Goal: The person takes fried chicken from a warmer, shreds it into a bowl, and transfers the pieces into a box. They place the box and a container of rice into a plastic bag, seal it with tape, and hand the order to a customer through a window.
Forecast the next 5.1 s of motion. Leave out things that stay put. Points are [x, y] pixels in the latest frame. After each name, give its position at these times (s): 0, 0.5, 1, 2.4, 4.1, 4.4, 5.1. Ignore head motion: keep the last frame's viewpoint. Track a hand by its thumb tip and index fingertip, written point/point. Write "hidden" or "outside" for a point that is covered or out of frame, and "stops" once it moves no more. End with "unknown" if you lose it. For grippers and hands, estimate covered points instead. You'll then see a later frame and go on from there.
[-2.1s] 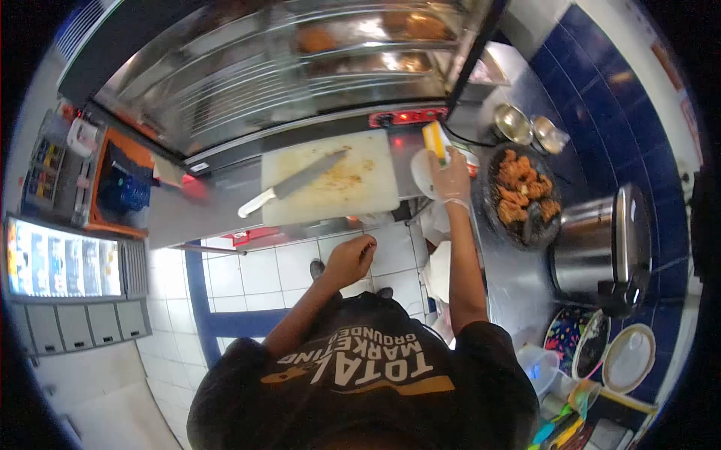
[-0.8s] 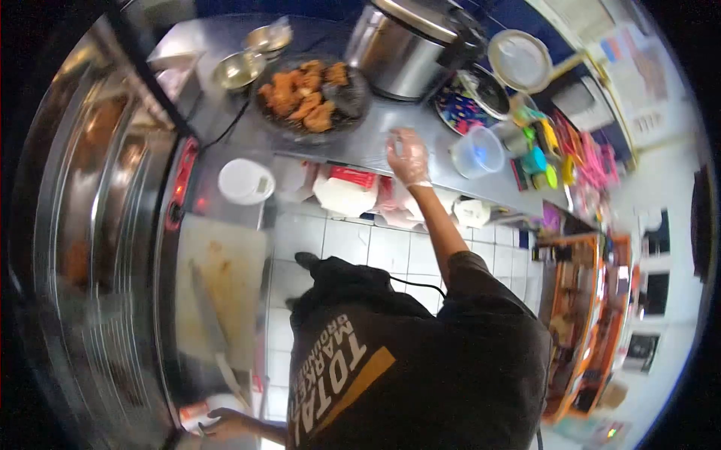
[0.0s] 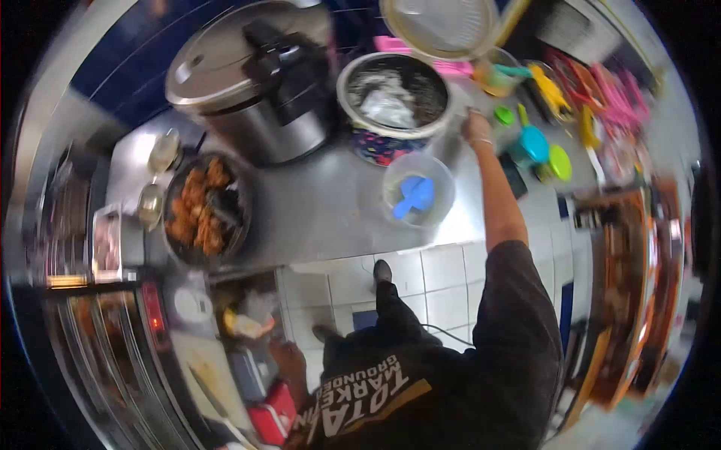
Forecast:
clear plastic bowl: hidden hidden [314, 251] [175, 303] stops
left hand: [290, 341]/[286, 333] [204, 307]/[181, 315] [192, 315]/[171, 325] [174, 323]/[169, 322] [183, 306]/[177, 299] [240, 308]/[236, 287] [237, 348]/[233, 345]
right hand: [466, 120]/[468, 113] [473, 108]/[474, 106] [377, 295]/[371, 281] [199, 300]/[201, 289] [436, 77]/[444, 78] [303, 241]/[312, 223] [280, 331]/[282, 326]

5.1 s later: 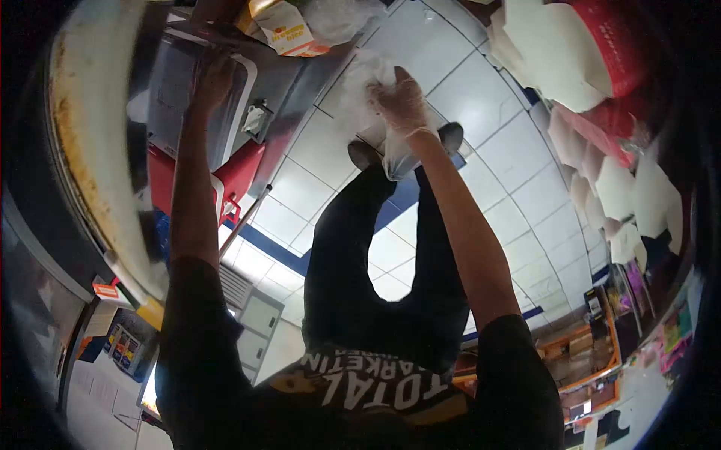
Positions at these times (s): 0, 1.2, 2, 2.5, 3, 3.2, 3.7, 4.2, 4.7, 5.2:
left hand: [231, 61]/[228, 50] [308, 270]/[307, 248] unknown
right hand: [368, 84]/[375, 76] [333, 193]/[357, 174] unknown

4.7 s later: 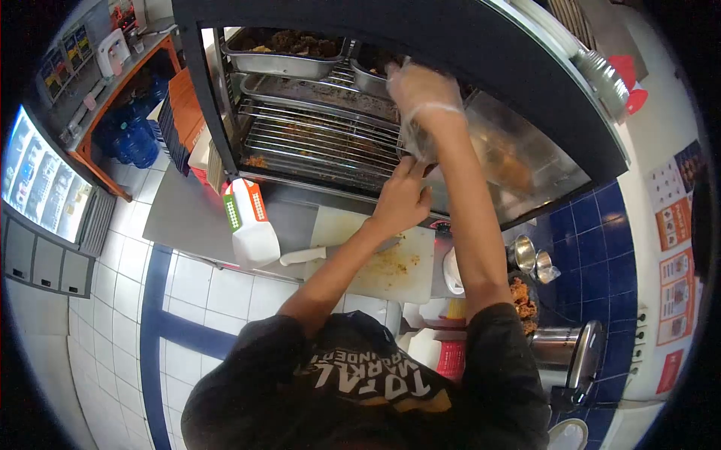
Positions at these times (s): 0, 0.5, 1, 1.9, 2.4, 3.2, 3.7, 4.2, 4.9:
handful of fried chicken pieces: hidden hidden hidden hidden hidden [411, 67] [390, 69] [384, 69] [490, 222]
left hand: [423, 191]/[426, 160] [382, 94]/[386, 86] [374, 92]/[376, 84] [345, 130]/[353, 122] [343, 161]/[353, 154] [357, 168]/[365, 165] [367, 156]/[375, 151] [368, 131]/[381, 123] [379, 197]/[394, 200]
right hand: [393, 68]/[405, 64] [398, 66]/[422, 51] [386, 75]/[408, 66] [393, 69]/[410, 54] [386, 44]/[399, 29] [400, 66]/[418, 77] [395, 79]/[397, 59] [401, 95]/[386, 70] [485, 234]/[492, 222]

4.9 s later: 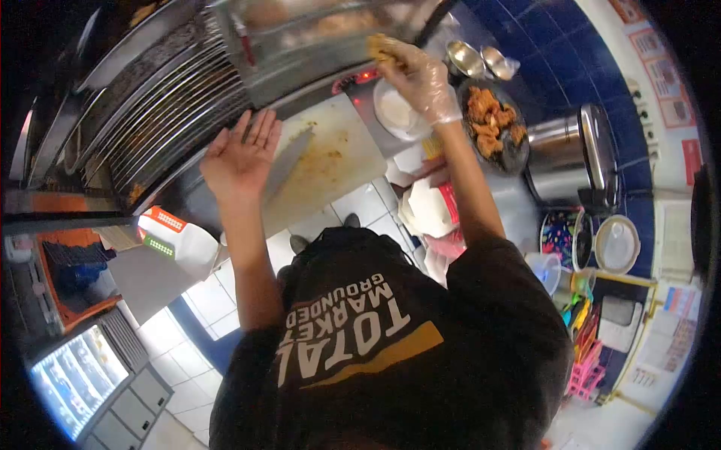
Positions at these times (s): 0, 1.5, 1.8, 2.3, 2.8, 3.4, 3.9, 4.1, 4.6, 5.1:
white, orange and green takeaway box: [178, 241] [178, 241] [171, 234] [173, 251] [326, 131] [337, 134] [351, 139] [398, 150] [515, 197] [513, 199]
clear plastic bowl: [403, 109] [403, 109] [403, 109] [403, 104] [374, 150] [384, 138] [399, 107] [407, 105] stops
handful of fried chicken pieces: [383, 49] [397, 102] [397, 102] [394, 103] [364, 163] [375, 155] [367, 166] [400, 180] [508, 215] [506, 216]
left hand: [225, 129]/[252, 112] [298, 102]/[317, 95] [178, 210]/[164, 214] [192, 268]/[177, 264] [335, 175]/[324, 159] [339, 161]/[335, 150] [343, 165]/[341, 156] [379, 170]/[375, 165] [504, 208]/[505, 205] [400, 176]/[395, 175]
right hand: [383, 67]/[382, 49] [454, 84]/[459, 70] [431, 101]/[436, 104] [416, 124]/[416, 130] [410, 158]/[412, 138] [420, 148]/[415, 121] [410, 122]/[419, 114] [473, 139]/[464, 141] [540, 267]/[526, 251] [452, 182]/[426, 185]

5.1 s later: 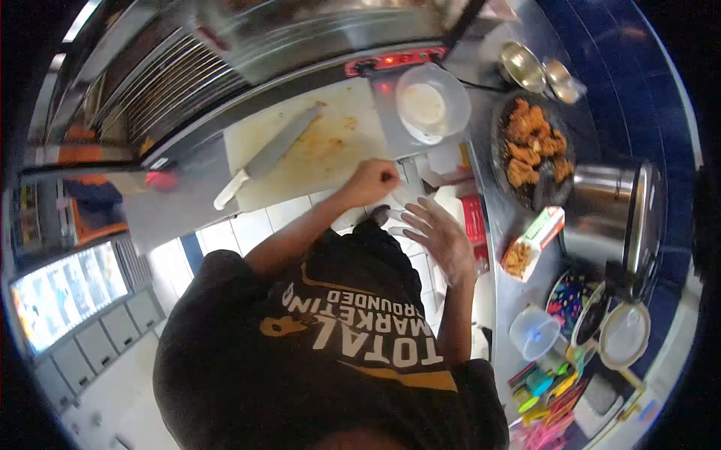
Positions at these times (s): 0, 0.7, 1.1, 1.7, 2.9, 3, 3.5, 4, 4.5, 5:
white, orange and green takeaway box: [532, 243] [532, 243] [532, 243] [532, 243] [529, 216] [549, 237] [530, 424] [521, 418] [525, 418] [519, 424]
sliding glass warmer door: [321, 34] [321, 34] outside [100, 113] hidden hidden hidden hidden hidden hidden
handful of fried chicken pieces: [518, 259] [518, 259] [518, 259] [518, 259] [516, 232] [530, 255] [515, 426] [510, 418] [515, 419] hidden
white-handled kitchen knife: [268, 155] [258, 155] [227, 175] [227, 175] hidden hidden hidden hidden hidden hidden
left hand: [398, 183]/[394, 180] [240, 197]/[232, 189] [231, 200]/[225, 192] [210, 230]/[210, 233] [504, 215]/[507, 208] [522, 233]/[523, 225] [528, 413]/[528, 409] [514, 410]/[512, 409] [525, 411]/[531, 406] [512, 419]/[519, 422]
right hand: [449, 209]/[421, 203] [293, 154]/[287, 155] [204, 59]/[206, 43] [97, 181]/[86, 162] [447, 409]/[451, 406] [467, 406]/[470, 402] [490, 430]/[493, 427] [508, 429]/[510, 426] [524, 416]/[524, 413] [516, 417]/[517, 413]

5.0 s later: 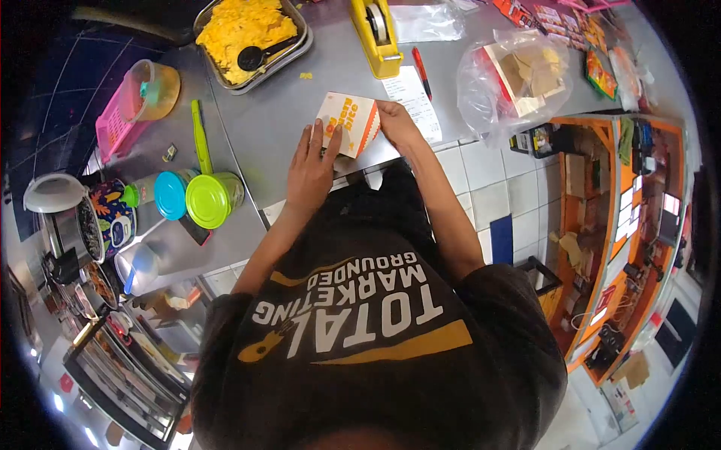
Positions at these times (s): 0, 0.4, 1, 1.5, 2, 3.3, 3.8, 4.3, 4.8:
white, orange and green takeaway box: [347, 126] [374, 133] [361, 145] [332, 146] [329, 137] [676, 150] hidden [657, 90] [640, 62]
clear plastic bag with packed food: [515, 81] [515, 81] [515, 81] [515, 81] [515, 81] [515, 77] [558, 72] [567, 80] [574, 64]
left hand: [324, 157]/[339, 128] [328, 166]/[345, 133] [335, 168]/[340, 133] [369, 147]/[331, 106] [361, 145]/[325, 99] [437, 136]/[427, 81] [604, 96]/[573, 49] [593, 76]/[565, 37] [566, 55]/[570, 18]
right hand: [365, 112]/[360, 106] [354, 176]/[363, 154] [371, 151]/[376, 152] [383, 47]/[384, 52] [399, 71]/[400, 74] [566, 72]/[573, 70] [618, 65]/[615, 65] [630, 69]/[626, 68] [634, 54]/[628, 52]

